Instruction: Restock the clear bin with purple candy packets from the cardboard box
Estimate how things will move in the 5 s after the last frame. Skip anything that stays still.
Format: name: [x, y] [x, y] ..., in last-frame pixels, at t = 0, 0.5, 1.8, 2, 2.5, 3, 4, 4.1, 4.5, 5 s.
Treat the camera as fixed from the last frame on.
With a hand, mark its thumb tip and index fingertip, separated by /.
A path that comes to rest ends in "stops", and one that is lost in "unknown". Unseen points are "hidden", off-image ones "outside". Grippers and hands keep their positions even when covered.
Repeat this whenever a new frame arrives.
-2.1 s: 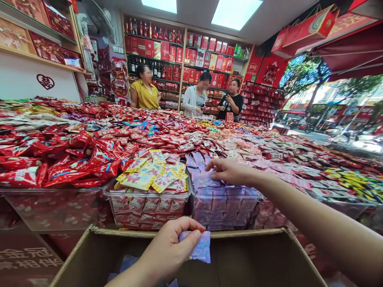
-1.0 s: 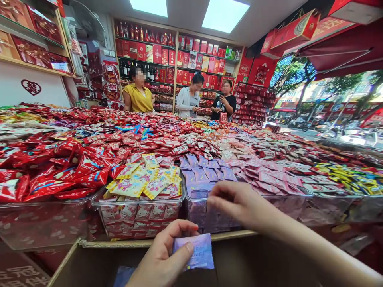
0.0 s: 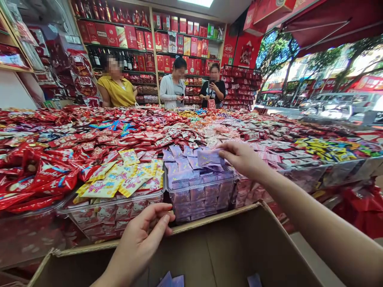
purple candy packet: [210, 157] [206, 170] [204, 173] [204, 173] [204, 173] [204, 173] [204, 173] [204, 173] [204, 173] hidden
purple candy packet: hidden hidden hidden [178, 265] [187, 231] [181, 233] [185, 231] [185, 231] [180, 231] [212, 180]
left hand: [171, 217]/[172, 209] [170, 221]/[174, 215] [170, 221]/[173, 217] [173, 230]/[180, 222] [186, 237]/[184, 215] [182, 231]/[185, 220] [185, 236]/[180, 210] [185, 236]/[179, 210] [184, 234]/[171, 207] [177, 230]/[185, 209]
right hand: [219, 155]/[215, 156] [210, 169]/[206, 167] outside [177, 267]/[186, 262] [189, 225]/[198, 228] [189, 225]/[197, 228] [194, 236]/[196, 211] [194, 235]/[196, 209] [191, 233]/[198, 224] [221, 173]/[221, 171]

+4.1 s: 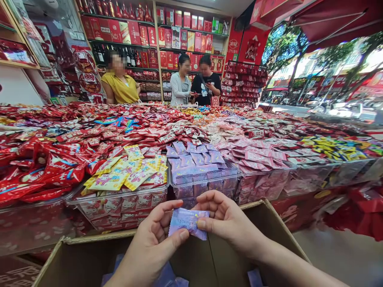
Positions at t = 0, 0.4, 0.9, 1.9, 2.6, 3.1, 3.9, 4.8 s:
purple candy packet: [189, 223] [184, 224] [217, 175] [218, 158] [215, 155] [218, 156] [227, 144] [217, 154]
left hand: [188, 228]/[182, 204] [188, 226]/[175, 201] [181, 222]/[189, 203] [200, 182]/[202, 168] [210, 156]/[212, 155] [221, 165]/[222, 159] [227, 138]/[223, 147] [203, 162]/[197, 167]
right hand: [198, 227]/[200, 203] [194, 226]/[202, 217] [225, 168]/[225, 166] [223, 159]/[220, 162] [222, 161]/[220, 163] [231, 164]/[222, 166] [229, 137]/[232, 142] [228, 158]/[222, 159]

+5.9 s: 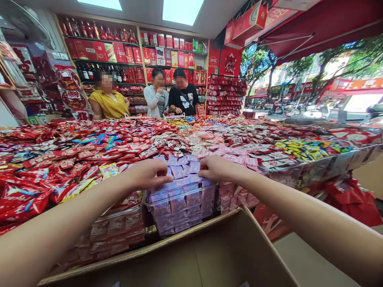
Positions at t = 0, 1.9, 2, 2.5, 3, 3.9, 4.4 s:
purple candy packet: hidden outside [160, 273] [174, 253] [173, 270] [174, 283] outside
left hand: [172, 178]/[165, 180] outside/[176, 274] outside/[176, 266] [169, 269]/[175, 274] [160, 280]/outside [169, 284]/outside [158, 262]/outside
right hand: [201, 173]/[201, 174] outside outside/[171, 286] [168, 265]/[166, 260] [182, 271]/[166, 259] [170, 275]/[173, 253] [177, 282]/[176, 284]

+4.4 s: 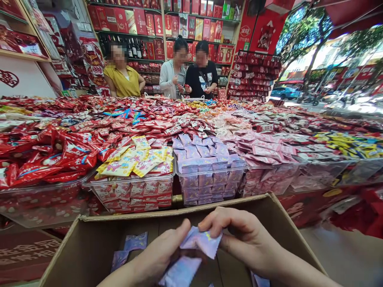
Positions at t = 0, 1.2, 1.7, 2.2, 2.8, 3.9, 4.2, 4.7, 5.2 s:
purple candy packet: [202, 241] [209, 179] [190, 158] stops
purple candy packet: [181, 272] hidden hidden [188, 236] [195, 219] [214, 155] stops
right hand: [214, 235]/[214, 237] [205, 189]/[206, 181] [192, 156]/[186, 158] [194, 168]/[194, 172] [203, 215]/[203, 227] [217, 152]/[211, 151] [220, 146]/[216, 145] unknown

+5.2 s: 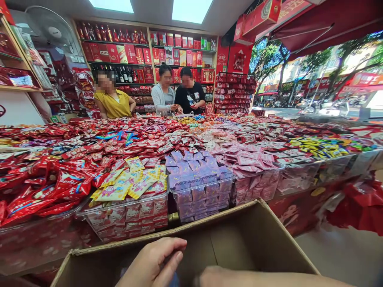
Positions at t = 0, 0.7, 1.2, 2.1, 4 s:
purple candy packet: hidden [189, 245] [213, 195] [215, 161] hidden
left hand: [184, 257]/[191, 248] [188, 237]/[189, 232] [190, 216]/[195, 202] [212, 168]/[216, 168] outside
right hand: outside [195, 246]/[196, 237] [215, 197]/[220, 191] [222, 162]/[216, 164] outside

